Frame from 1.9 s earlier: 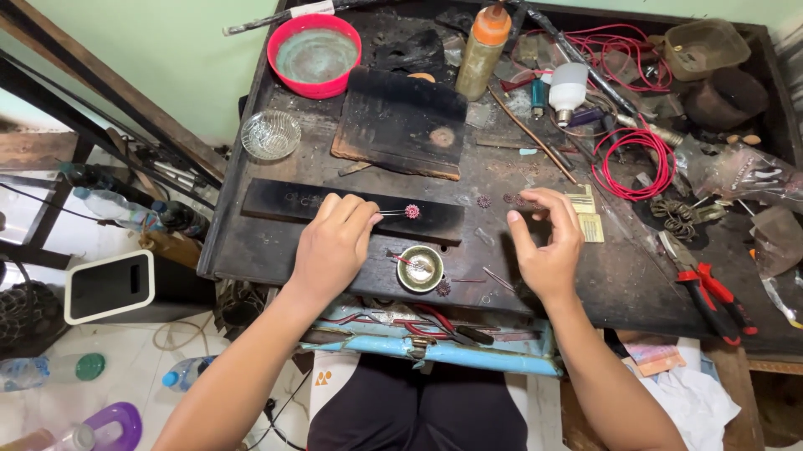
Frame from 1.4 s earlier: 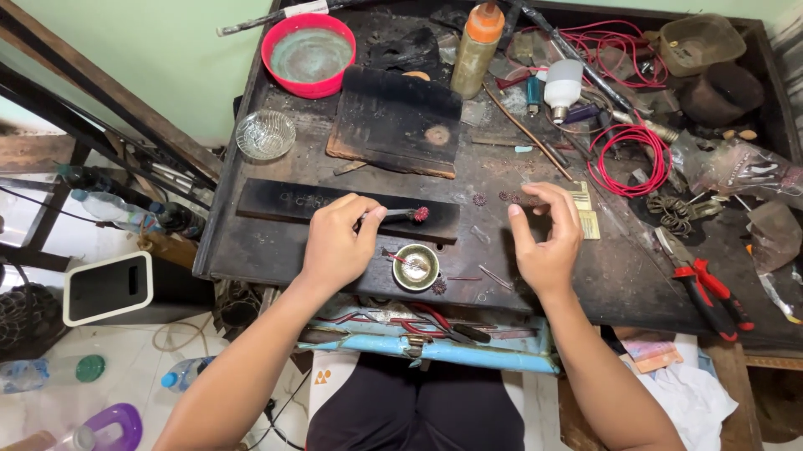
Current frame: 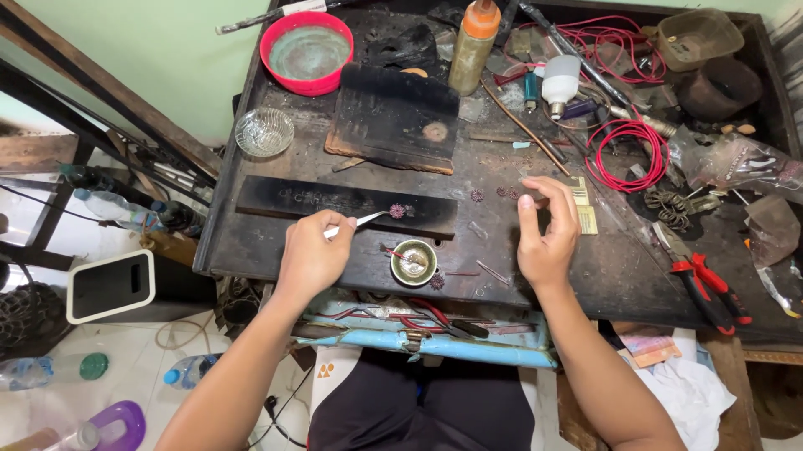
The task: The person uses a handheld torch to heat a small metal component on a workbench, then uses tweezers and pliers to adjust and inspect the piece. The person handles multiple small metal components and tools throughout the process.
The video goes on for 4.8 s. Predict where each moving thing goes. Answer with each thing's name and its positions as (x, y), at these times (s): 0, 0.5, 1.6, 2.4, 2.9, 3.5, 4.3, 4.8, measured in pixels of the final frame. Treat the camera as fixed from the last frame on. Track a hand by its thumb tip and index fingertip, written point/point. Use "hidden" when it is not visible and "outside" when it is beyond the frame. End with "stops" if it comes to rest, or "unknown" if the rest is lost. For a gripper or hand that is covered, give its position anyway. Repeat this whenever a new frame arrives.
metal tweezers: (356, 223) (360, 216) (384, 215) (455, 180) (402, 189) (332, 240) (317, 244) (317, 244)
dark flower-shaped metal piece: (397, 210) (397, 210) (404, 209) (466, 184) stops
copper flower-shaped metal piece: (477, 195) (477, 195) (477, 195) (477, 195) (477, 195) (477, 195) (479, 212) (473, 219)
light blue drawer: (414, 336) (414, 336) (414, 336) (414, 336) (414, 336) (414, 336) (411, 335) (405, 367)
left hand: (347, 222)/(350, 230) (348, 224)/(349, 220) (376, 222)/(375, 217) (448, 183)/(446, 181) (396, 196)/(394, 193) (313, 247)/(315, 238) (408, 360)/(409, 338) (405, 427)/(395, 404)
right hand: (526, 194)/(525, 185) (524, 193)/(523, 185) (527, 193)/(526, 185) (494, 212)/(504, 193) (476, 221)/(477, 196) (482, 215)/(486, 201) (479, 220)/(480, 211) (478, 229)/(470, 209)

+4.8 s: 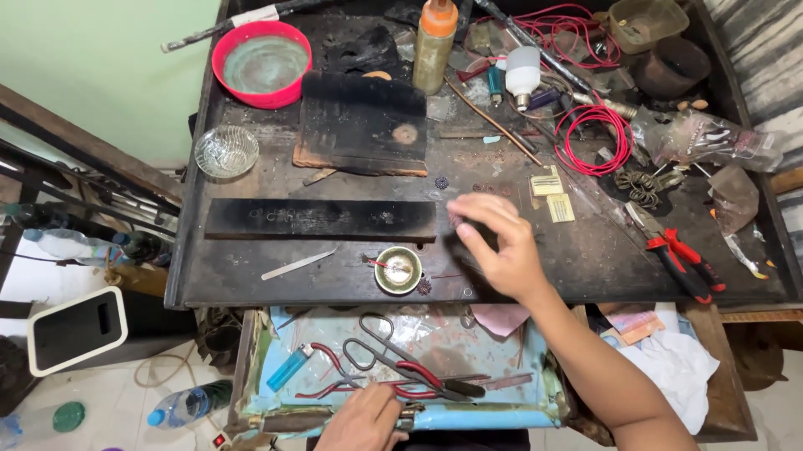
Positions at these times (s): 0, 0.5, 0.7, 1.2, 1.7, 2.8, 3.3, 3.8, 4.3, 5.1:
copper flower-shaped metal piece: (454, 218) (445, 276) (453, 280) (448, 295) (449, 299) (444, 297) (469, 229) (465, 244) (461, 261) (458, 266)
small red-handled pliers: (424, 382) (424, 382) (424, 382) (424, 382) (424, 382) (424, 382) (424, 382) (445, 380) (448, 314) (432, 316)
left hand: (408, 436)/(396, 413) (408, 290)/(399, 278) (433, 286)/(429, 271) (434, 308)/(427, 292) (432, 309)/(427, 294) (429, 312)/(425, 303) (414, 350)/(417, 340) (459, 391)/(451, 389) (428, 322)/(452, 306) (427, 313)/(457, 307)
right hand: (460, 228)/(450, 209) (441, 295)/(454, 268) (449, 296)/(468, 272) (446, 312)/(461, 287) (444, 315)/(462, 294) (447, 313)/(458, 311) (462, 241)/(481, 226) (462, 257)/(477, 237) (456, 273)/(476, 261) (458, 277)/(464, 257)

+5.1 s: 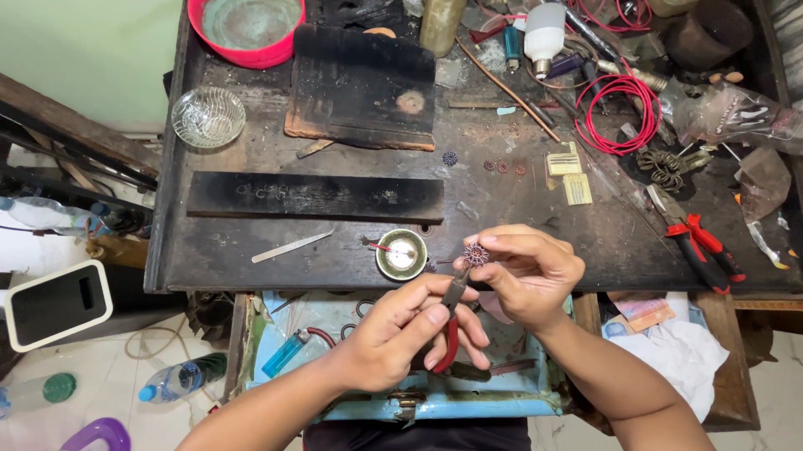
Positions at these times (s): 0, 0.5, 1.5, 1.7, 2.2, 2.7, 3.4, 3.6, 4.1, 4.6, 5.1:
copper flower-shaped metal piece: (476, 256) (479, 260) (478, 269) (478, 269) (473, 265) (477, 261) (477, 258) (480, 249) (486, 240) (483, 240) (464, 252)
small red-handled pliers: (449, 316) (444, 314) (444, 312) (445, 312) (442, 314) (441, 313) (442, 313) (446, 316) (466, 368) (472, 365) (452, 316)
left hand: (442, 309)/(474, 302) (442, 311)/(477, 303) (447, 315)/(474, 303) (447, 316)/(471, 304) (446, 314)/(468, 306) (446, 313)/(474, 299) (444, 310)/(473, 298) (449, 320)/(473, 305) (467, 372)/(465, 365) (477, 371)/(472, 364) (448, 313)/(474, 302)
right hand: (475, 268)/(483, 246) (483, 265)/(494, 265) (475, 278)/(493, 269) (475, 277)/(493, 270) (472, 281)/(488, 261) (481, 263)/(495, 265) (479, 267)/(509, 249) (483, 260)/(513, 238) (486, 252)/(499, 231) (483, 253)/(496, 230) (468, 257)/(472, 241)

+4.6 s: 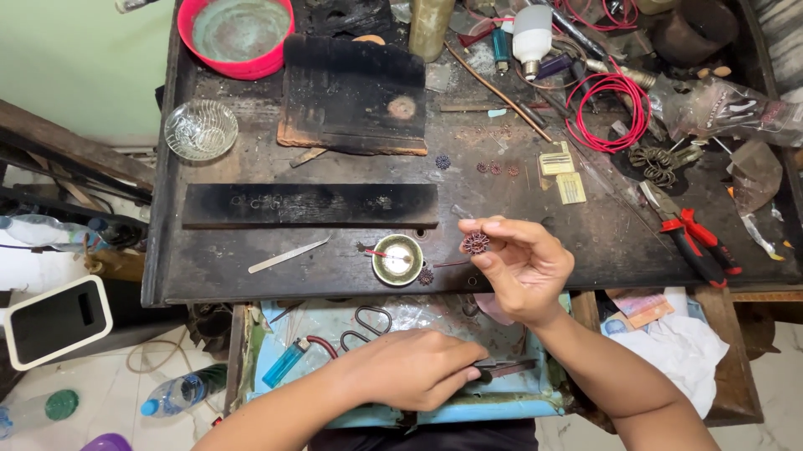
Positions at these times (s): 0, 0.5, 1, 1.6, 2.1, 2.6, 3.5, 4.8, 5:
copper flower-shaped metal piece: (476, 243) (457, 256) (449, 258) (447, 257) (447, 258) (445, 259) (458, 246) stops
small red-handled pliers: (467, 368) (445, 319) (439, 316) (438, 315) (438, 315) (437, 315) (440, 312) (432, 312) (435, 317)
left hand: (475, 374)/(471, 367) (443, 317)/(468, 305) (438, 310)/(465, 294) (439, 311)/(464, 297) (438, 311)/(463, 304) (441, 309)/(461, 310) (439, 311)/(461, 300) (439, 306)/(458, 293) (443, 313)/(463, 302)
right hand: (476, 256)/(488, 233) (462, 260)/(465, 245) (457, 259)/(456, 253) (455, 258)/(455, 253) (456, 257)/(455, 254) (455, 259)/(456, 254) (465, 259)/(465, 234) (471, 256)/(468, 237) (464, 258)/(467, 232)

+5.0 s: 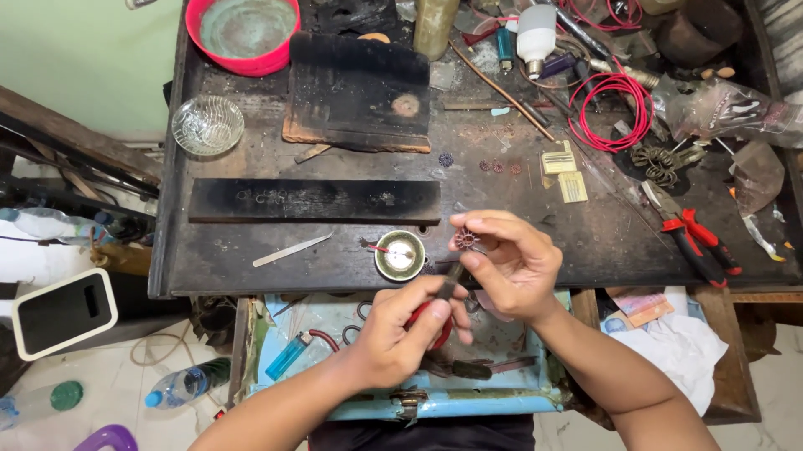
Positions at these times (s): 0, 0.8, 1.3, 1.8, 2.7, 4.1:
copper flower-shaped metal piece: (465, 238) (488, 168) (484, 194) (483, 194) (481, 164) (462, 190)
small red-handled pliers: (438, 309) (449, 367) (454, 368) (452, 368) (452, 358) (423, 357)
left hand: (446, 306)/(465, 295) (439, 364)/(437, 353) (443, 366)/(439, 354) (441, 362)/(437, 349) (439, 356)/(435, 347) (412, 351)/(430, 339)
right hand: (467, 253)/(470, 227) (489, 176)/(495, 157) (482, 201)/(491, 183) (481, 203)/(492, 186) (484, 172)/(485, 158) (437, 278)/(431, 260)

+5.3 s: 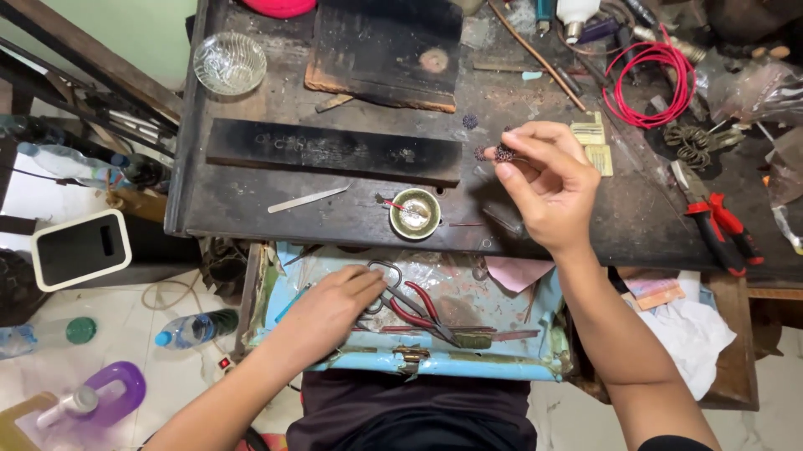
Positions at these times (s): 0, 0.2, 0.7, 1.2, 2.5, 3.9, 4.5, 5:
copper flower-shaped metal piece: (503, 155) (512, 149) (512, 160) (530, 156) (500, 172) (498, 172) (501, 178) (508, 186)
dark metal shears: (397, 296) (393, 298) (354, 297) (444, 221) (448, 235) (445, 233) (450, 234) (453, 239)
left hand: (361, 297)/(383, 286) (374, 293)/(379, 292) (303, 309)/(316, 303) (437, 269)/(431, 270) (437, 273)/(424, 279) (423, 269)/(422, 271) (431, 272)/(429, 279) (437, 276)/(434, 283)
right hand: (503, 163)/(507, 135) (504, 164)/(512, 128) (501, 178)/(514, 151) (521, 175)/(536, 148) (497, 190)/(509, 170) (493, 190)/(507, 169) (496, 189)/(496, 167) (501, 194)/(493, 186)

